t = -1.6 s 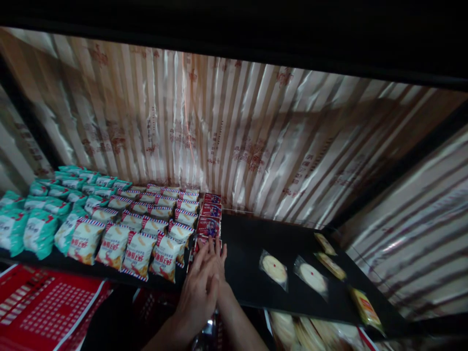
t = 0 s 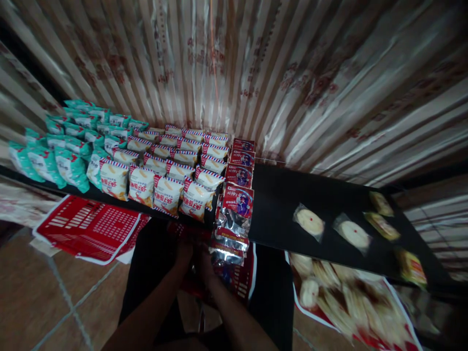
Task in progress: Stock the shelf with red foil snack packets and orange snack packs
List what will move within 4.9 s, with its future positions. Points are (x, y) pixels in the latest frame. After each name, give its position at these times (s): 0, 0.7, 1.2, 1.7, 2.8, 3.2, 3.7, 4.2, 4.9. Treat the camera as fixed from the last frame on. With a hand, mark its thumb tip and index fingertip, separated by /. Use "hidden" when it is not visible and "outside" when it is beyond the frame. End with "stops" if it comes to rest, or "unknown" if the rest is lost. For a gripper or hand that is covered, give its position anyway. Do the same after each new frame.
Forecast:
red foil snack packet: hidden (216, 288) (244, 300) (253, 280) (240, 237) (264, 208) (260, 210) (253, 207) (240, 192)

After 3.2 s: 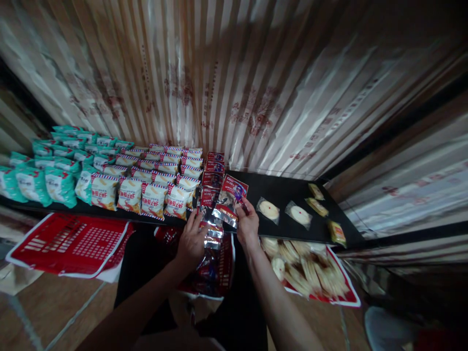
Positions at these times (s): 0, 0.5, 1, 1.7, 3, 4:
red foil snack packet: (230, 200) (228, 202) (224, 201) (214, 192) (212, 190) (212, 188)
left hand: (206, 234)/(211, 227) (218, 229)/(215, 224) (218, 237)/(215, 223) (215, 250)/(215, 231) (212, 247)/(215, 231) (212, 247)/(215, 232)
right hand: (236, 204)/(242, 197) (236, 205)/(240, 199) (231, 203)/(235, 198) (220, 194)/(222, 187) (206, 200)/(212, 188) (205, 194)/(209, 185)

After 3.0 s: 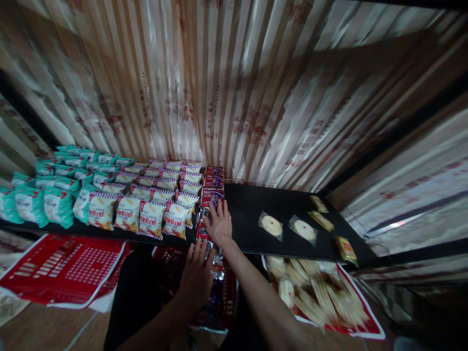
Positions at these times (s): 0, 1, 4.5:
left hand: (213, 269)/(215, 251) (212, 269)/(215, 251) (221, 295)/(219, 296)
right hand: (205, 217)/(211, 203) (204, 210)/(208, 201) (224, 288)/(220, 283)

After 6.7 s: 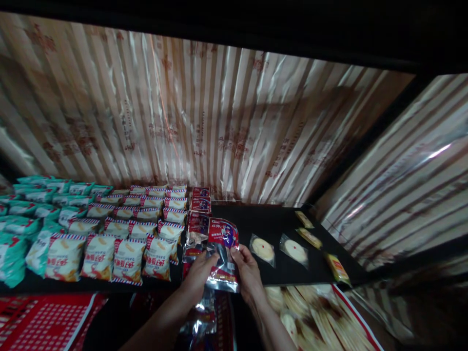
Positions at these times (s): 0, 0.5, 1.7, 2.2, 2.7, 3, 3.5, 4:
red foil snack packet: (222, 253) (210, 217) (200, 201) (198, 202) (199, 201) (198, 199) (199, 200) (199, 203)
right hand: (232, 248)/(233, 251) (217, 211)/(220, 203) (208, 202)/(205, 200) (202, 203)/(205, 198) (203, 203)/(205, 203) (192, 201)/(194, 194) (193, 200)/(196, 197) (209, 203)/(206, 201)

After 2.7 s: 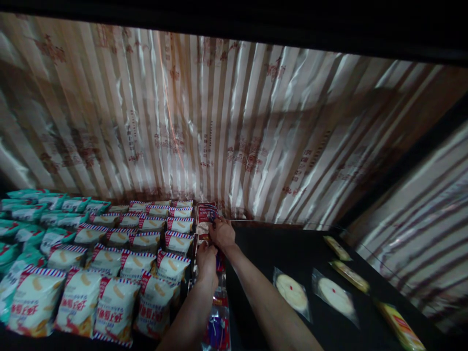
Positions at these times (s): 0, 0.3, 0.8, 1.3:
right hand: (211, 225)/(213, 223) (199, 221)/(200, 212) (199, 220)/(202, 215) (219, 226)/(214, 222)

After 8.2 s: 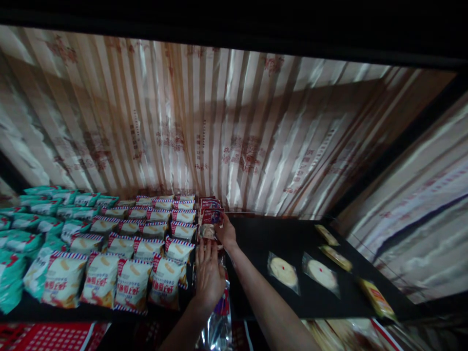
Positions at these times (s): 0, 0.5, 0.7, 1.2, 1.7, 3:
left hand: (216, 265)/(214, 245) (218, 259)/(214, 243) (219, 256)/(216, 242) (221, 255)/(218, 242) (225, 257)/(220, 243) (237, 286)/(234, 268)
right hand: (217, 225)/(221, 214) (218, 226)/(217, 217) (215, 224)/(209, 216) (206, 223)/(208, 214) (198, 218)/(203, 208) (223, 239)/(220, 232)

